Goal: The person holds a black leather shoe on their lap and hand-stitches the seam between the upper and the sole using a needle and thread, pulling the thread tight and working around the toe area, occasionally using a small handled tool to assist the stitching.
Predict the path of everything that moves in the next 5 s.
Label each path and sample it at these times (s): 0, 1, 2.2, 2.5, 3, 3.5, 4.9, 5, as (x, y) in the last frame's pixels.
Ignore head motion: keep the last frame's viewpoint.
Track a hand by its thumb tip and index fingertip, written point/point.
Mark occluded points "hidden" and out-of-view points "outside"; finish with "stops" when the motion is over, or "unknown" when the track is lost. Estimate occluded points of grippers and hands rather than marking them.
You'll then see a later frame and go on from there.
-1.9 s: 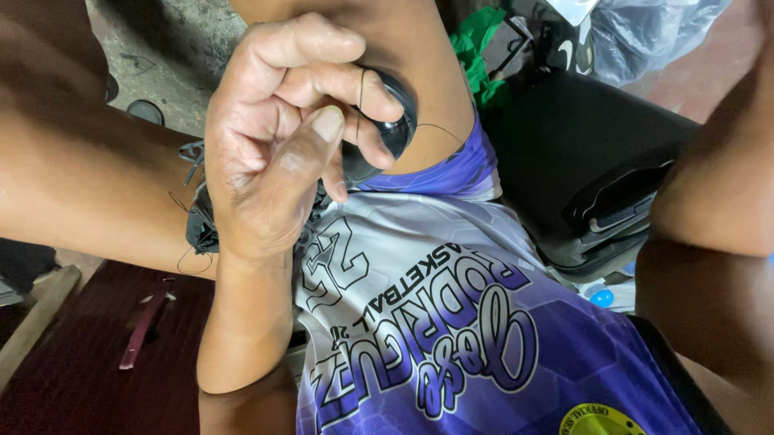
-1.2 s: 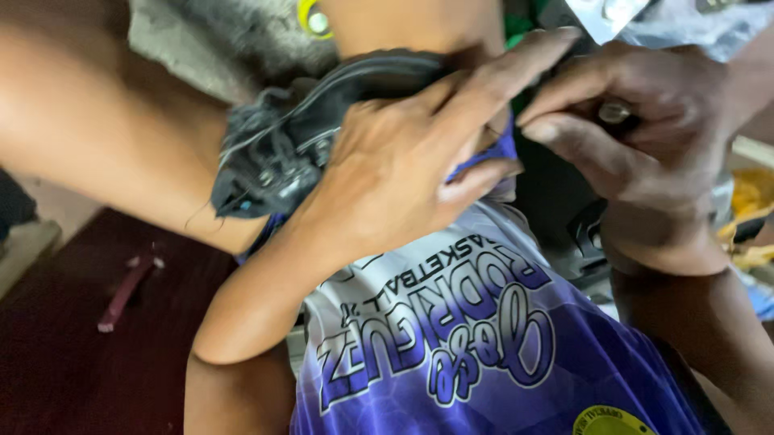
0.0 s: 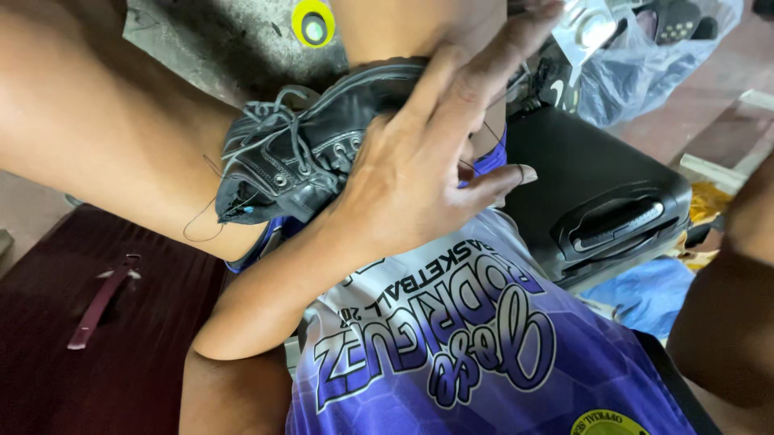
black leather shoe: (327, 139) (357, 129) (359, 125) (366, 120) (361, 114) (364, 121) stops
small wooden-handled stitching awl: hidden (565, 101) (520, 71) (526, 70) (531, 67) (537, 67) (522, 78) (522, 80)
black stitching thread: (486, 130) (503, 111) (519, 68) (520, 77) (205, 203) (225, 236) hidden hidden
left hand: (509, 182)/(501, 51) (245, 191)/(203, 153) (234, 169)/(208, 180) (192, 219)/(193, 220) (293, 203)/(262, 228) (134, 294)/(163, 313) (248, 202)/(234, 214) (276, 226)/(253, 213)
right hand: (699, 60)/(697, 37) (538, 133)/(563, 42) (455, 128)/(496, 28) (459, 125)/(500, 30) (462, 118)/(502, 25) (464, 109)/(509, 36) (461, 135)/(502, 41) (463, 135)/(506, 43)

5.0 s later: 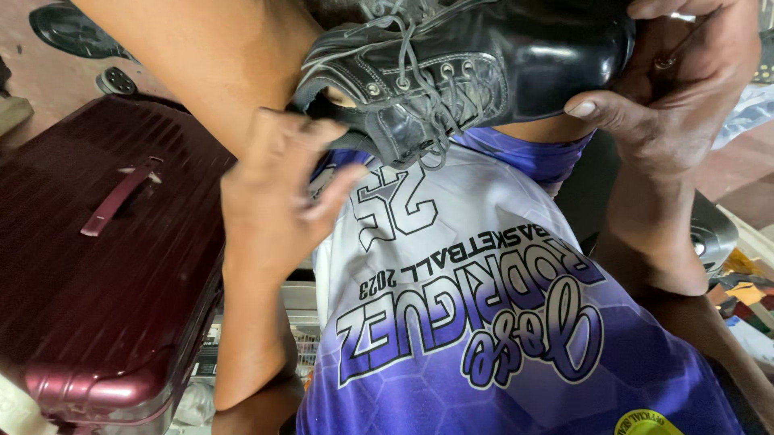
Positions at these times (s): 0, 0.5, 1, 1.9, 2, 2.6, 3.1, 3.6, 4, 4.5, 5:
black leather shoe: (462, 75) (467, 74) (461, 72) (431, 79) (421, 81) (444, 77) (480, 66) (444, 57) (462, 73) (476, 72) (459, 78)
small wooden-handled stitching awl: (663, 63) (670, 58) (664, 66) (684, 113) (702, 115) (702, 82) (707, 76) (712, 72) (714, 69) (701, 119) (622, 88)
black stitching thread: hidden hidden hidden (537, 79) (530, 80) (414, 116) (227, 173) (229, 153) (231, 137) (233, 116) (233, 116)
left hand: (348, 159)/(330, 140) (274, 170)/(283, 153) (332, 129)/(334, 135) (294, 109)/(301, 149) (328, 119)/(332, 122) (356, 138)/(320, 172) (524, 141)/(523, 59) (624, 105)/outside (192, 107)/(217, 125) (538, 151)/(548, 30) (572, 136)/outside
right hand: (570, 111)/(658, 16) (571, 109)/(657, 11) (568, 109)/(658, 7) (610, 159)/(691, 12) (612, 166)/(666, 22) (654, 87)/(660, 82) outside/(718, 46) outside (728, 31)/(703, 49) (663, 95)/(658, 75) (648, 103)/(635, 79)

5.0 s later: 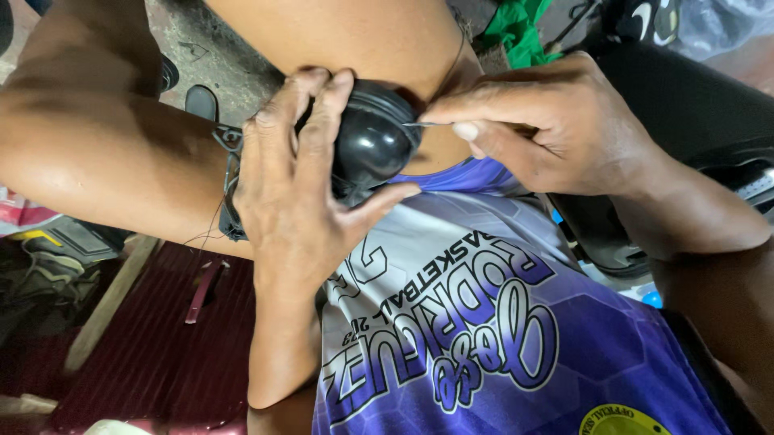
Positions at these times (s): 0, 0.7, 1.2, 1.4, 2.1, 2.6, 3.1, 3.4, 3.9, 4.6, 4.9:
black leather shoe: (333, 151) (301, 190) (324, 161) (328, 159) (313, 162) (314, 162) (299, 168) (346, 153) (346, 153) (346, 153) (337, 162)
small wooden-handled stitching awl: (433, 123) (348, 206) (403, 151) (423, 136) (420, 131) (424, 129) (474, 102) (509, 84) (578, 47) (518, 103) (485, 135)
black stitching thread: (455, 60) (455, 60) (455, 60) (455, 60) (455, 60) (455, 60) (455, 60) (347, 160) (248, 251) hidden hidden
left hand: (415, 176)/(338, 78) (351, 210)/(245, 152) (393, 180)/(327, 96) (416, 172)/(347, 85) (388, 151)/(340, 84) (385, 144)/(340, 87) (381, 134)/(338, 69) (285, 241)/(138, 204) (217, 281)/(206, 281) (249, 286)/(258, 287) (310, 209)/(314, 187)
right hand: (466, 123)/(441, 111) (403, 196)/(354, 194) (463, 157)/(418, 138) (499, 139)/(443, 132) (471, 126)/(442, 124) (482, 128)/(455, 115) (450, 115)/(455, 110) (450, 115)/(457, 105) (546, 75)/(539, 62) (499, 122)/(496, 112) (468, 139)/(464, 128)

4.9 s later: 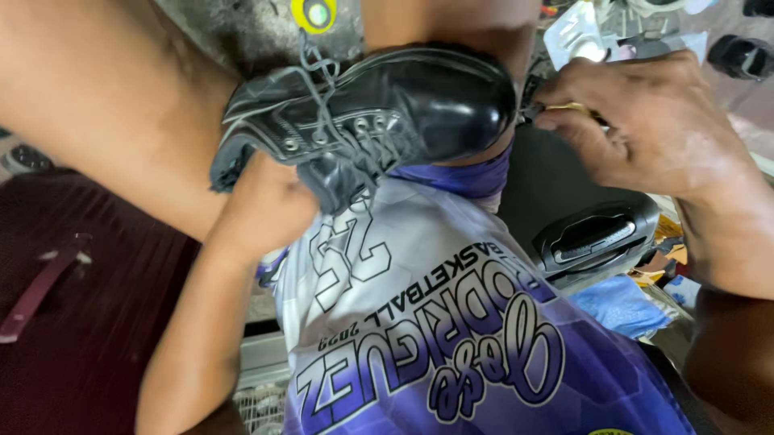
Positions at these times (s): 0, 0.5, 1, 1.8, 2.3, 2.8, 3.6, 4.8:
black leather shoe: (369, 121) (363, 112) (365, 119) (359, 133) (356, 134) (355, 132) (353, 140) (350, 137)
small wooden-handled stitching awl: (574, 111) (532, 104) hidden hidden hidden hidden hidden (543, 116)
black stitching thread: hidden hidden hidden hidden (258, 53) (256, 57) (264, 62) (521, 115)
left hand: (322, 167)/(333, 143) (361, 160)/(371, 145) (361, 162)/(368, 153) (345, 157)/(353, 146) (341, 156)/(351, 142) (337, 150)/(347, 133) (338, 144)/(349, 124) (325, 155)/(337, 134)
right hand: (551, 114)/(556, 101) (566, 125)/(564, 93) (518, 127)/(535, 104) (509, 137)/(523, 106) (509, 133)/(527, 110) (508, 134)/(522, 111) (507, 141)/(532, 131) (516, 137)/(566, 92)

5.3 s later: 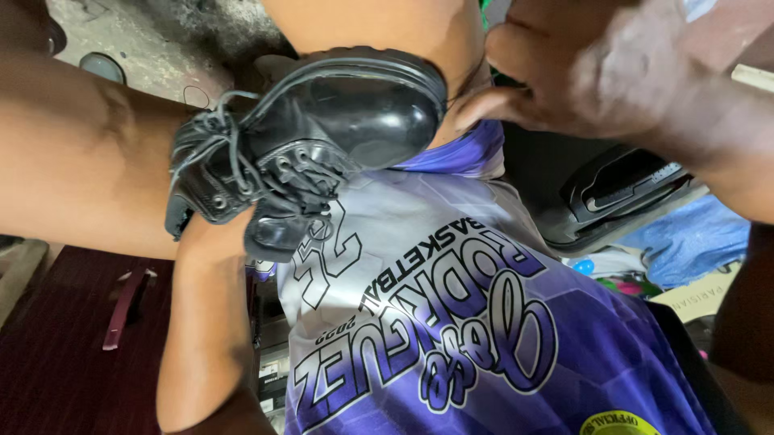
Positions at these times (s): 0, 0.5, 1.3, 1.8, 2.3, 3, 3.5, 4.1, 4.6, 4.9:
black leather shoe: (305, 139) (316, 161) (316, 161) (299, 160) (308, 150) (350, 125) (350, 102) (354, 107) (340, 124) (326, 130)
small wooden-handled stitching awl: hidden hidden hidden hidden hidden (534, 76) (532, 54) (513, 59) (502, 88) hidden
black stitching thread: (466, 87) (450, 105) (434, 127) (480, 168) (480, 155) (499, 83) (363, 126) (201, 177) (208, 224) (202, 227)
left hand: (286, 174)/(297, 143) (262, 246)/(250, 241) (415, 160)/(433, 24) (485, 186)/(467, 44) (488, 176)/(471, 54) (268, 226)/(265, 201) (251, 218)/(234, 258) (218, 257)/(222, 241) (307, 184)/(311, 192) (300, 186)/(299, 196)
right hand: (463, 86)/(507, 29) (509, 92)/(561, 79) (475, 134)/(486, 118) (519, 95)/(517, 62) unknown

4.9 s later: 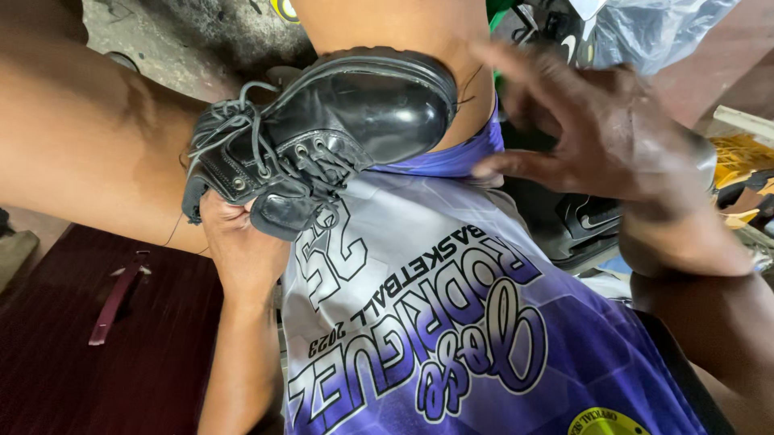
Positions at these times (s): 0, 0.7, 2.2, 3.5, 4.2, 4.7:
black leather shoe: (321, 135) (326, 141) (365, 145) (248, 197) (293, 180) (326, 147)
small wooden-handled stitching awl: hidden hidden (499, 56) hidden hidden (661, 30)
black stitching thread: (179, 224) (181, 242) (200, 176) (183, 200) (189, 199) (470, 69)
left hand: (288, 187)/(286, 197) (319, 203)/(312, 184) (380, 135)/(380, 94) (350, 176)/(352, 137) (348, 168)/(349, 131) (343, 170)/(340, 135)
right hand: (485, 183)/(478, 59) (433, 91)/(463, 113) (456, 85)/(414, 82) (170, 281)/(184, 163) (330, 184)/(248, 108) (575, 64)/(585, 64)

